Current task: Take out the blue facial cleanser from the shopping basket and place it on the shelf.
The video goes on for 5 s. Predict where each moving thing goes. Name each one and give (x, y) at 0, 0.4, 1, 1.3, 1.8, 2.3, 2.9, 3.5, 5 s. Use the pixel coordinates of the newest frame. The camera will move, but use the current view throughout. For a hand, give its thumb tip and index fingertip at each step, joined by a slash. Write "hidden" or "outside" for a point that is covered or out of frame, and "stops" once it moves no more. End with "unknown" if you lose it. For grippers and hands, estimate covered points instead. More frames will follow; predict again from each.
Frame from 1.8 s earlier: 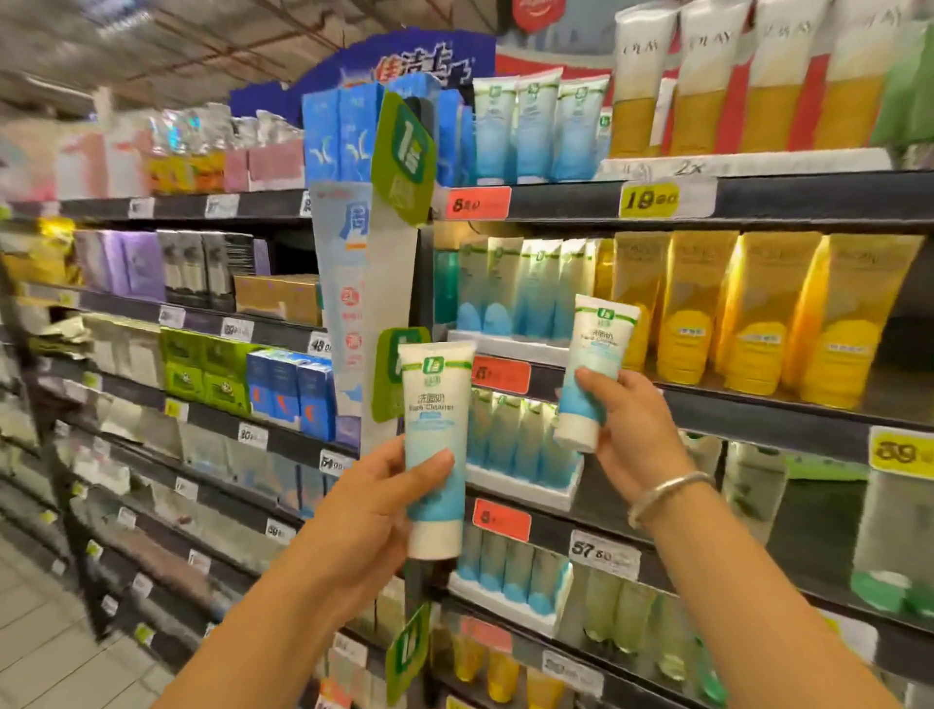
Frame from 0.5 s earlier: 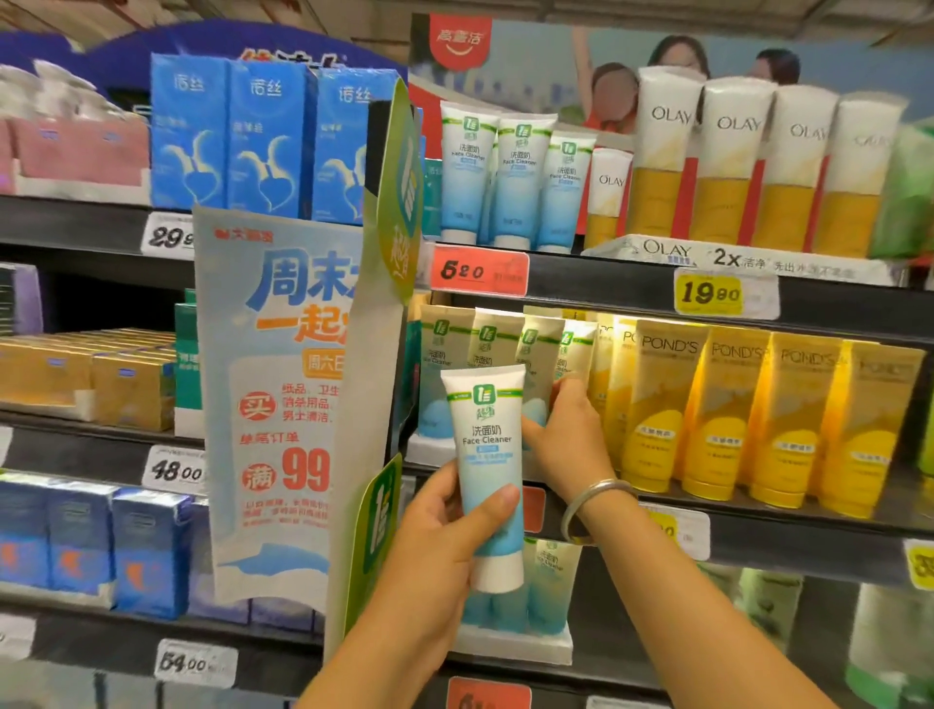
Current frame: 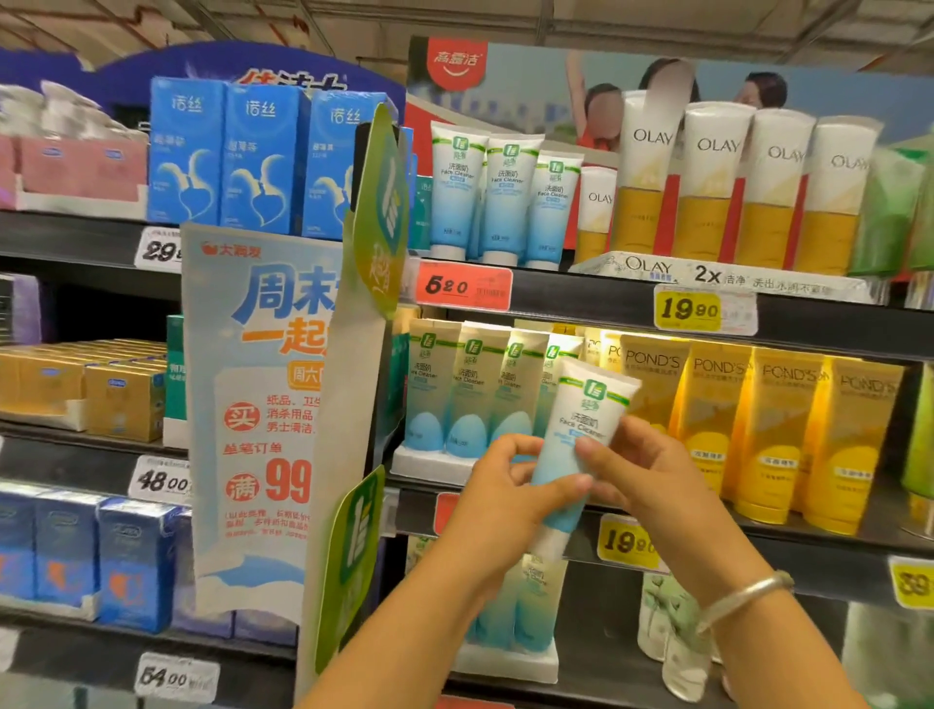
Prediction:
blue and white facial cleanser tube: (575, 453) (605, 397) (559, 393) (559, 402) stops
left hand: (590, 476)/(562, 446) (596, 426)/(577, 389) (556, 438)/(538, 389) (569, 482)/(567, 449) outside unknown
right hand: (580, 438)/(568, 417) (595, 387)/(614, 384) (543, 390)/(559, 383) (598, 446)/(605, 431) outside unknown

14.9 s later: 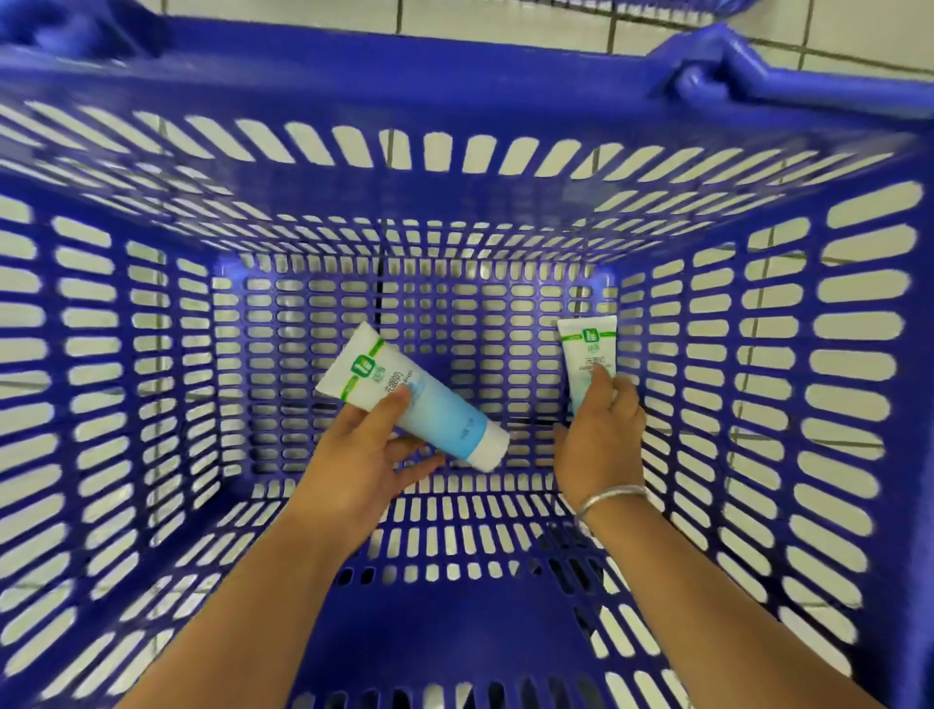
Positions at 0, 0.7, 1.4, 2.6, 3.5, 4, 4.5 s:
blue and white facial cleanser tube: (414, 399) (298, 478) hidden hidden hidden hidden hidden
blue and white facial cleanser tube: (591, 373) (586, 399) hidden hidden hidden hidden hidden
left hand: (409, 390)/(411, 376) (313, 428)/(326, 433) unknown
right hand: (562, 426)/(603, 355) (552, 424)/(578, 412) unknown

